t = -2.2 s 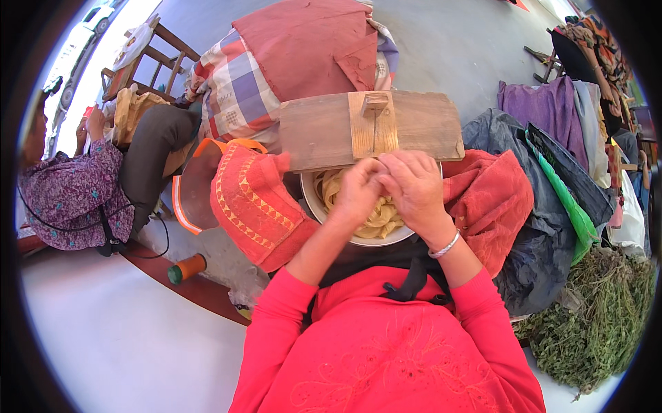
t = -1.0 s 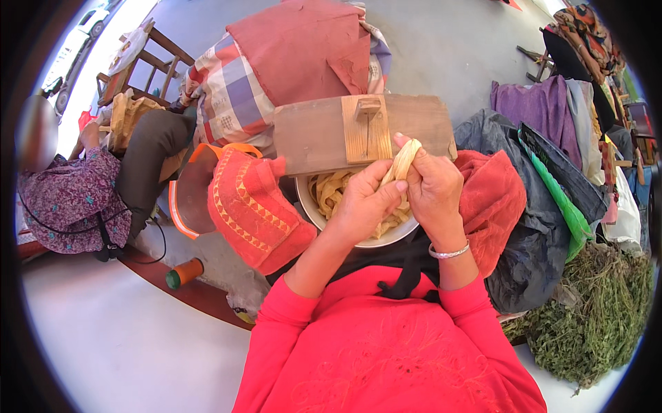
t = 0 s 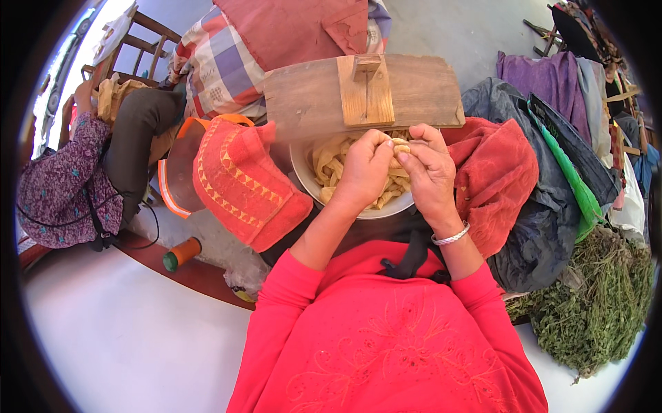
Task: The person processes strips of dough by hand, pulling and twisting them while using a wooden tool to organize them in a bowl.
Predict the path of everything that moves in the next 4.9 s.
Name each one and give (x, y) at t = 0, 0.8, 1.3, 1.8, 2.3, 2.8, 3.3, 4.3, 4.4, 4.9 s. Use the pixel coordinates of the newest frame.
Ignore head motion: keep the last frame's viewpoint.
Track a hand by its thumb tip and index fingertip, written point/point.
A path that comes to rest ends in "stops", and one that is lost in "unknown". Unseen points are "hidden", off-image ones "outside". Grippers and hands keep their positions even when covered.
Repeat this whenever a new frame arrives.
pale yellow dough strip: (399, 149) (393, 152) (369, 105) (339, 100) (380, 162) (404, 184) (407, 323) (406, 174) (406, 176) (403, 157)
left hand: (395, 142)/(390, 146) (385, 149)/(382, 152) (352, 105)/(355, 103) (340, 100)/(337, 92) (391, 164)/(389, 153) (407, 196)/(410, 191) (402, 248)/(398, 217) (397, 183)/(402, 158) (403, 186)/(409, 161) (399, 158)/(398, 155)
right hand: (400, 155)/(398, 148) (396, 148)/(392, 149) (393, 106)/(388, 105) (402, 116)/(398, 106) (399, 173)/(409, 172) (403, 158)/(416, 161) (418, 328)/(406, 332) (404, 168)/(390, 176) (403, 174)/(392, 178) (407, 162)/(406, 160)

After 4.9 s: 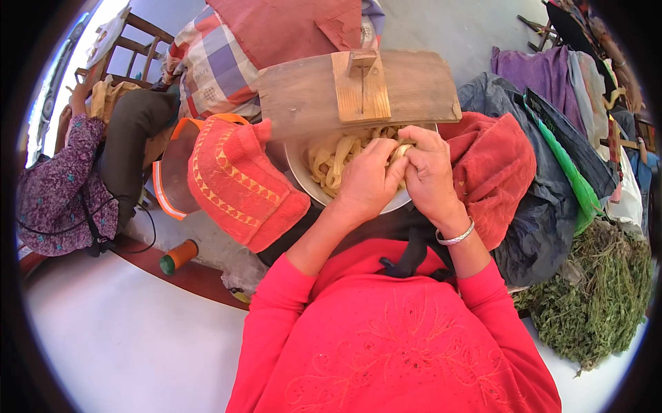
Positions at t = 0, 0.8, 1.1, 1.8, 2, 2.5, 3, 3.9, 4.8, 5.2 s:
pale yellow dough strip: (399, 153) (392, 160) (384, 131) (352, 114) (367, 121) (423, 149) (405, 151) (397, 150) (402, 144) (371, 117)
left hand: (395, 153)/(394, 151) (387, 154)/(384, 151) (371, 134)/(371, 135) (342, 113)/(342, 116) (385, 140)/(393, 142) (398, 154)/(414, 151) (390, 159)/(391, 152) (388, 145)/(397, 146) (387, 152)/(382, 148) (354, 117)/(356, 120)
right hand: (404, 158)/(403, 156) (396, 149)/(391, 149) (403, 123)/(401, 126) (393, 111)/(397, 106) (375, 122)/(386, 124) (408, 146)/(391, 134) (405, 149)/(413, 151) (406, 143)/(403, 136) (395, 148)/(391, 145) (390, 111)/(385, 113)

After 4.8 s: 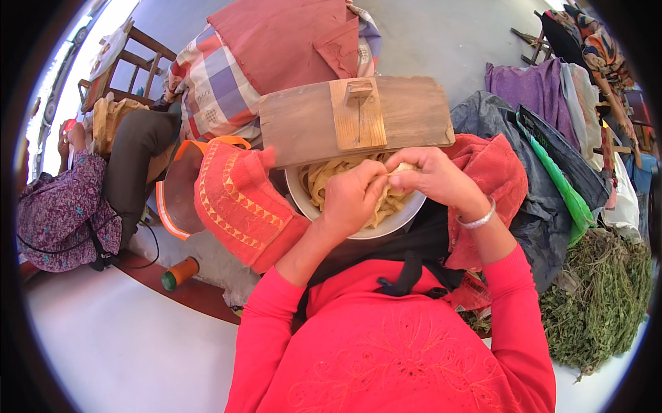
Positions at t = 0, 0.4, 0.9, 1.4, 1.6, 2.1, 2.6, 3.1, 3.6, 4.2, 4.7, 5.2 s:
pale yellow dough strip: (398, 172) (369, 146) (344, 129) (383, 190) (392, 255) (399, 168) (397, 190) (393, 189) (390, 185) (360, 128) (379, 153) (405, 186)
left hand: (384, 180)/(379, 176) (353, 146)/(355, 148) (336, 126)/(332, 124) (382, 178)/(382, 186) (397, 192)/(401, 200) (400, 186)/(406, 183) (398, 202)/(396, 179) (380, 205)/(384, 206) (383, 189)/(378, 184) (344, 128)/(343, 130) (372, 168)/(373, 172) (388, 186)/(404, 182)
right hand: (392, 176)/(388, 172) (387, 140)/(383, 142) (388, 131)/(390, 124) (393, 167)/(407, 173) (398, 285)/(384, 286) (398, 165)/(396, 153) (393, 188)/(384, 187) (403, 172)/(400, 166) (399, 181)/(395, 179) (380, 126)/(379, 125) (364, 160)/(371, 162) (397, 182)/(383, 174)

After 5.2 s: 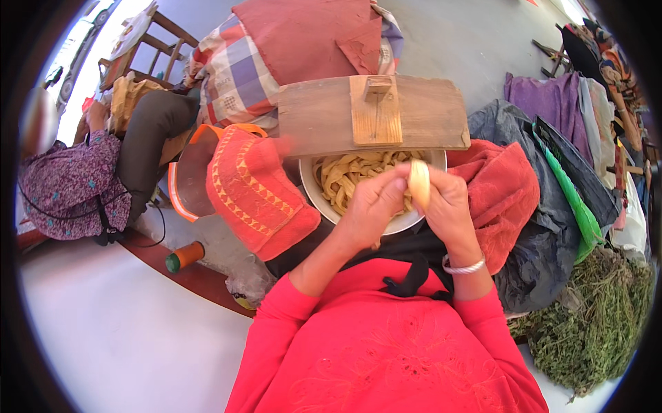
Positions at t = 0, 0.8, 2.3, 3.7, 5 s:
pale yellow dough strip: (419, 183) (406, 185) (411, 181) (400, 193) (403, 193)
left hand: (402, 180)/(419, 179) (395, 190)/(399, 175) (406, 193)/(417, 198) (387, 207)/(392, 213) (392, 196)/(391, 191)
right hand: (411, 177)/(398, 168) (401, 182)/(395, 191) (418, 163)/(413, 159) (420, 181)/(424, 168) (408, 198)/(409, 190)

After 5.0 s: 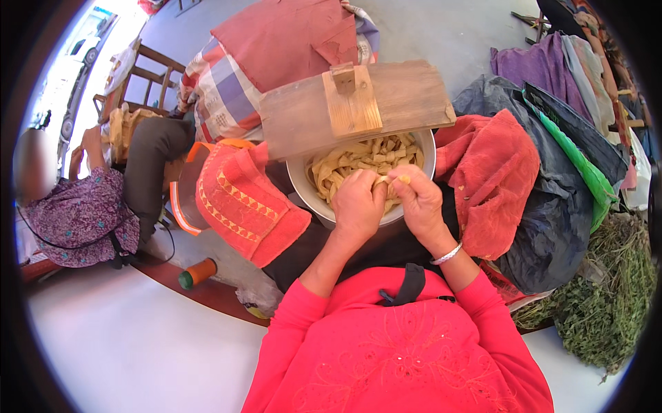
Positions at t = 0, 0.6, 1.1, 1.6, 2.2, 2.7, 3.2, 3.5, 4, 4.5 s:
pale yellow dough strip: (389, 180) (384, 186) (377, 182) (377, 162) (385, 163) (360, 180) (370, 186) (358, 217) (375, 176) (376, 171)
left hand: (379, 185)/(378, 180) (380, 190)/(378, 183) (375, 185)/(375, 176) (361, 163)/(359, 152) (380, 174)/(375, 170) (348, 180)/(345, 192) (368, 198)/(353, 209) (328, 214)/(322, 246) (371, 186)/(366, 160) (361, 180)/(358, 177)
right hand: (393, 184)/(393, 176) (389, 174)/(385, 173) (381, 186)/(377, 181) (384, 168)/(375, 165) (394, 164)/(389, 162) (386, 181)/(379, 170) (385, 184)/(383, 173) (396, 202)/(393, 188) (395, 171)/(388, 175) (398, 167)/(393, 166)

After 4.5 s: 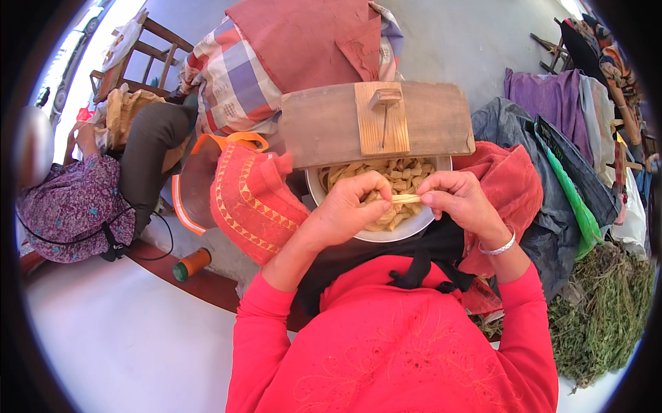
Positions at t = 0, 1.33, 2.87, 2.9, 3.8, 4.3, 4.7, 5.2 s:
pale yellow dough strip: hidden (352, 187) (415, 228) (413, 225) (388, 215) (401, 239) (434, 239) (449, 185)
left hand: (389, 205)/(386, 202) (381, 213)/(382, 206) (402, 240)/(408, 224) (394, 233)/(399, 223) (375, 221)/(371, 220) (373, 231)/(375, 213) (423, 245)/(434, 235) (417, 184)/(431, 189)
right hand: (424, 196)/(418, 194) (415, 191)/(416, 184) (429, 237)/(438, 232) (434, 234)/(443, 231) (414, 227)/(422, 178) (422, 248)/(448, 243) (447, 229)/(444, 227) (431, 188)/(418, 174)

